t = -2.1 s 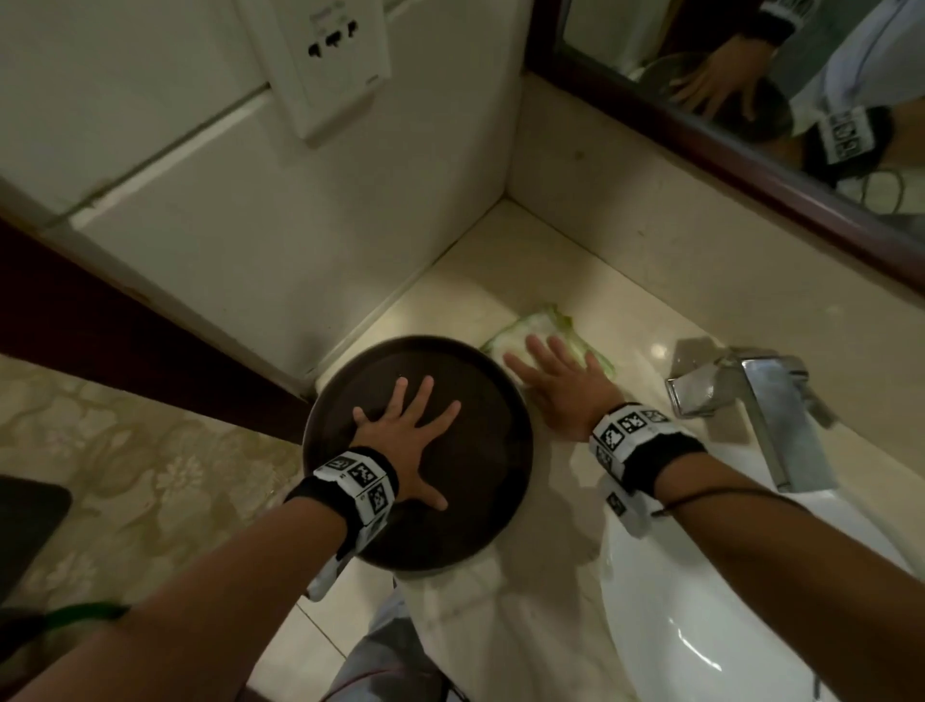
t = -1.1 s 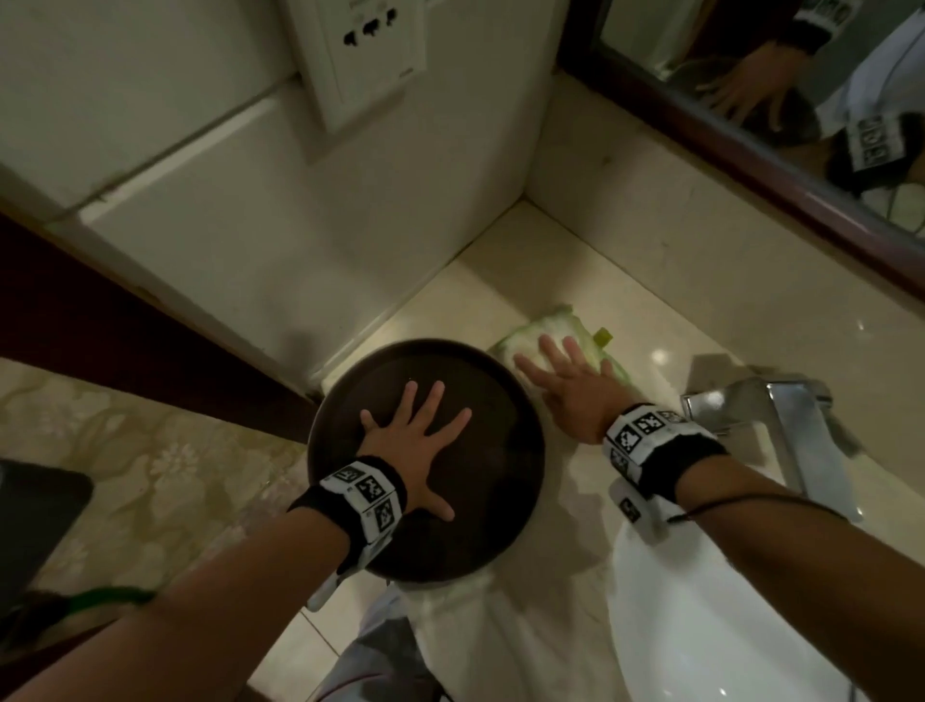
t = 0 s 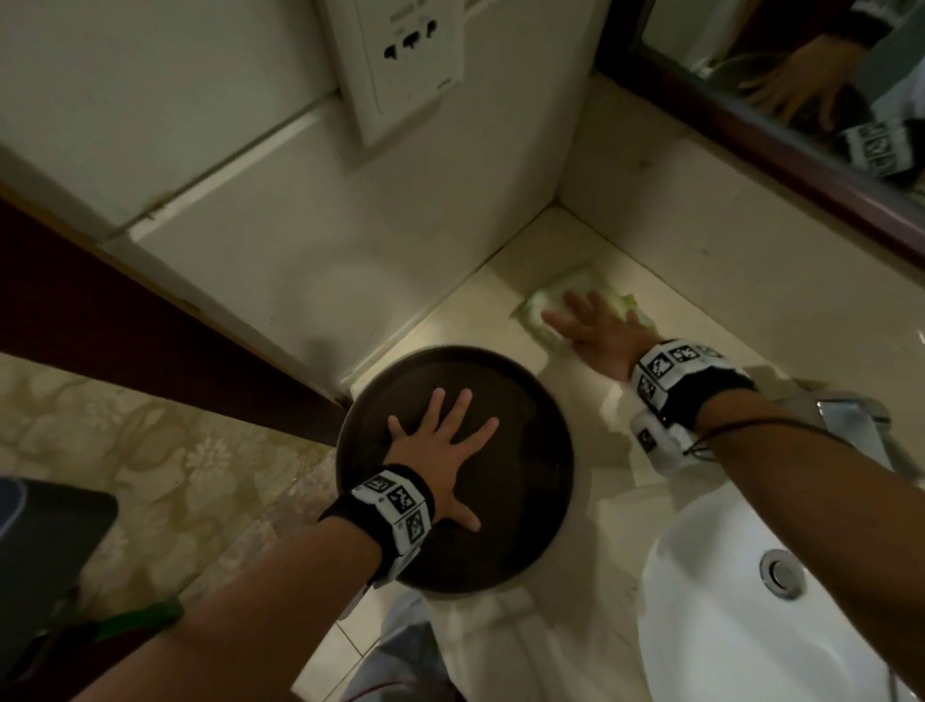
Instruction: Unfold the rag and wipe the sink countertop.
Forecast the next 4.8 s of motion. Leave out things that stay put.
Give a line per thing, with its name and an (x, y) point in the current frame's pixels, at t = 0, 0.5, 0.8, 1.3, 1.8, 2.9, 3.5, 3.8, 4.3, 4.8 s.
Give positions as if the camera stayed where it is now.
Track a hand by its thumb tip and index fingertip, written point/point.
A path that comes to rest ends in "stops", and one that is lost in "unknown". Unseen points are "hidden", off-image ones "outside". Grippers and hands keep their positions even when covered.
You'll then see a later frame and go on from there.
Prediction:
pale yellow rag with green edging: (575, 305) (555, 310) (529, 321) (584, 266) (493, 307) (514, 293) (567, 242) (635, 302) (542, 290) (590, 324)
right hand: (573, 345)/(546, 314) (524, 346)/(521, 317) (512, 361)/(497, 332) (542, 296)/(546, 266) (468, 342)/(451, 324) (491, 326)/(480, 302) (542, 273)/(542, 245) (608, 332)/(609, 294) (511, 314)/(502, 282) (577, 362)/(559, 325)

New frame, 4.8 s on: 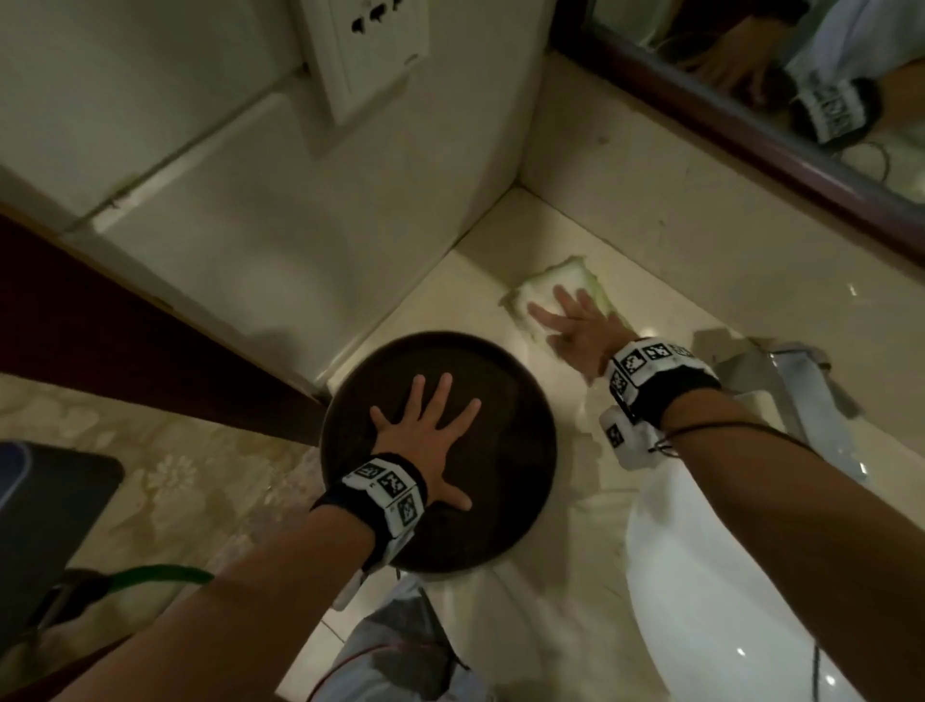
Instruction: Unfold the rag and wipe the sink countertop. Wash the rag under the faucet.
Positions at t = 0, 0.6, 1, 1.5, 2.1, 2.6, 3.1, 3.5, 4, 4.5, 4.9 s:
round dark brown tray: (439, 452) (437, 451) (437, 451) (438, 450) (465, 389) (536, 292) (541, 303) (535, 310) stops
pale yellow rag with green edging: (561, 301) (612, 441) (620, 358) (630, 314) (621, 474) (615, 468) (617, 469) (499, 435) (484, 548) (625, 685) outside
left hand: (468, 507)/(476, 402) (470, 507)/(479, 400) (471, 510)/(479, 403) (466, 506)/(479, 402) (494, 445)/(505, 350) (563, 344)/(567, 264) (532, 348)/(532, 305) (421, 431)/(429, 417) (429, 514)/(437, 510) (594, 601)/(599, 598) (684, 687)/(686, 680)
right hand: (552, 339)/(532, 304) (579, 480)/(568, 431) (590, 390)/(585, 343) (603, 349)/(599, 305) (578, 510)/(578, 458) (583, 505)/(580, 448) (574, 502)/(575, 445) (465, 496)/(448, 428) (479, 662)/(438, 586) outside outside

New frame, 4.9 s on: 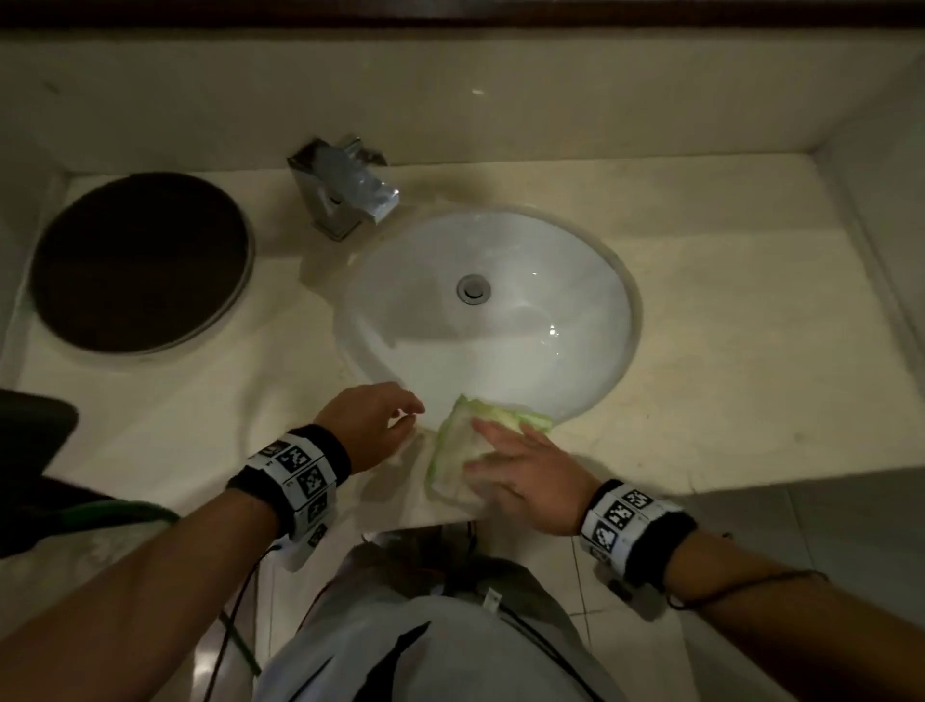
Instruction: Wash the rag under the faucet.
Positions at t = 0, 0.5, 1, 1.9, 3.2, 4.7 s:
pale yellow rag with green edging: (481, 446) (472, 458) (438, 335) (406, 280) (397, 274) (423, 274)
left hand: (414, 414)/(422, 410) (444, 413)/(457, 385) (419, 292)/(427, 289) (402, 289)/(394, 256) (370, 274)/(381, 250) (408, 245)/(407, 247)
right hand: (489, 482)/(458, 468) (494, 426)/(472, 413) (469, 341)/(460, 342) (414, 248)/(392, 245) (408, 234)/(393, 270) (406, 253)/(404, 272)

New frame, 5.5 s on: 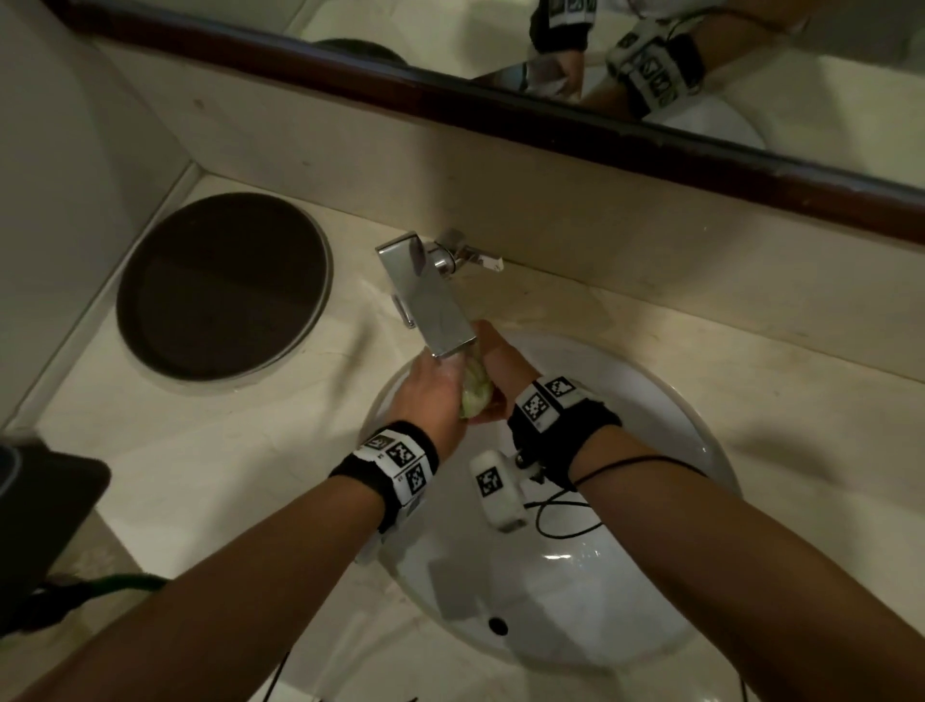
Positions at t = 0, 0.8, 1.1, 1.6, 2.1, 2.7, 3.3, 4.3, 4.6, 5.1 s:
pale yellow rag with green edging: (476, 385) (476, 389) (476, 390) (475, 379) (498, 393) (486, 393) (474, 393) (478, 386) stops
left hand: (461, 407)/(468, 357) (489, 417)/(491, 370) (500, 429)/(493, 379) (495, 413)/(484, 382) (470, 404)/(488, 358) (486, 398)/(485, 359) (506, 431)/(496, 390) (482, 404)/(473, 379) (500, 422)/(490, 373) (468, 404)/(482, 354)
right hand: (464, 324)/(446, 360) (461, 353)/(468, 375) (475, 348)/(477, 351) (494, 356)/(482, 361) (486, 331)/(472, 370) (473, 355)/(479, 375) (477, 340)/(482, 372) (465, 342)/(463, 348) (486, 361)/(476, 338) (492, 340)/(479, 347)

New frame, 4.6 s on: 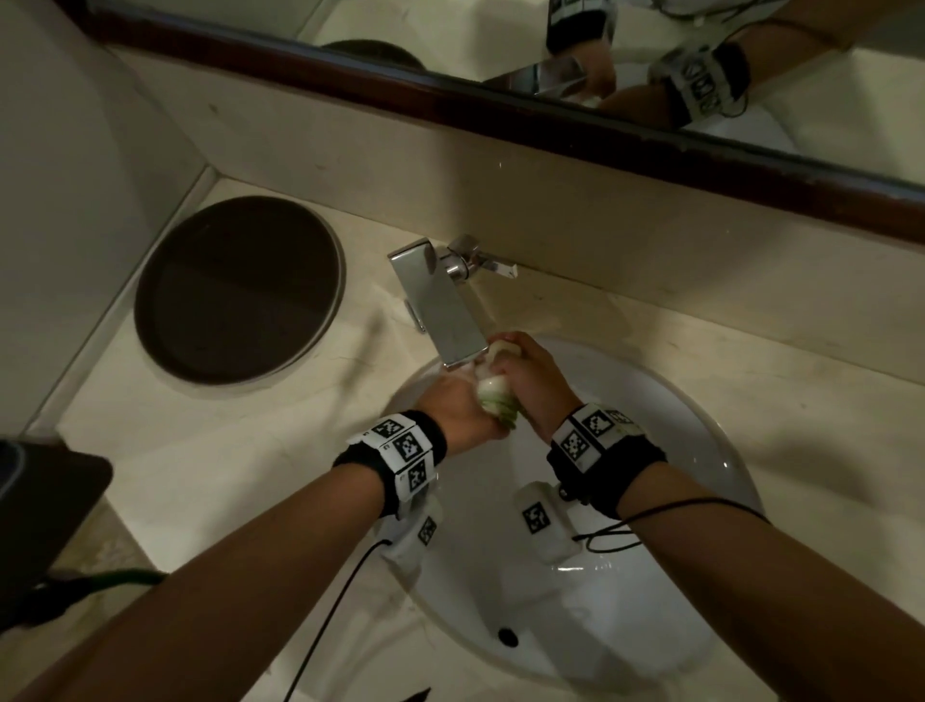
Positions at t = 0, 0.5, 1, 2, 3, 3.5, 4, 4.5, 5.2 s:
pale yellow rag with green edging: (496, 391) (496, 394) (490, 409) (465, 386) (485, 441) (566, 492) hidden hidden (557, 438)
left hand: (511, 432)/(502, 381) (479, 413)/(495, 362) (472, 408)/(484, 365) (487, 404)/(487, 366) (478, 477)/(485, 434) (525, 490)/(574, 446) (586, 463)/(603, 424) (629, 465)/(621, 443) (520, 451)/(541, 415)
right hand: (498, 369)/(488, 345) (504, 347)/(491, 355) (478, 364)/(472, 381) (476, 357)/(485, 317) (505, 353)/(498, 297) (607, 447)/(541, 488) (628, 429)/(592, 439) (622, 375)/(633, 443) (593, 391)/(568, 409)

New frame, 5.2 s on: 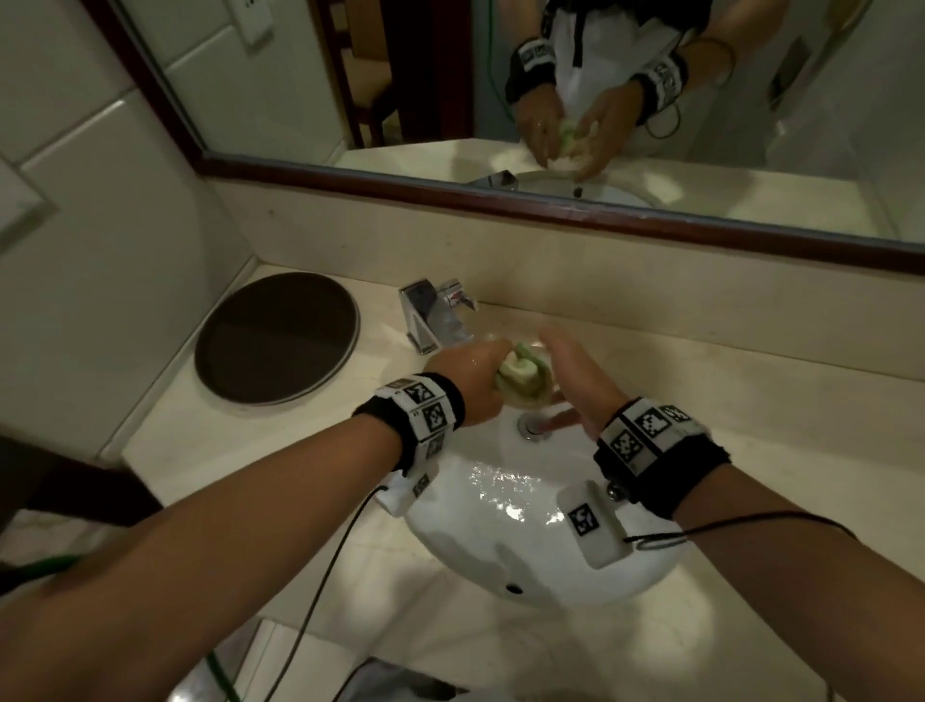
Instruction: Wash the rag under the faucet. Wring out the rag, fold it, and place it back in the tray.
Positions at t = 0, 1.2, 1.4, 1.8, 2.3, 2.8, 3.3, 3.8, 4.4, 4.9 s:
pale yellow rag with green edging: (523, 373) hidden hidden hidden hidden (528, 382) (491, 323) (471, 261) (457, 248) (438, 277)
left hand: (500, 387)/(511, 363) (566, 361)/(556, 358) (552, 380)/(557, 362) (546, 423)/(535, 403) (554, 441)/(556, 424) (533, 393)/(528, 372) (476, 326)/(471, 293) (452, 194)/(445, 205) (371, 131)/(386, 165) (371, 123)/(363, 171)
right hand: (538, 331)/(528, 357) (548, 297)/(563, 326) (546, 305)/(566, 333) (540, 335)/(564, 362) (539, 364)/(550, 387) (546, 363)/(538, 353) (545, 273)/(538, 275) (545, 144)/(537, 154) (618, 19)/(580, 19) (559, 151)/(570, 114)

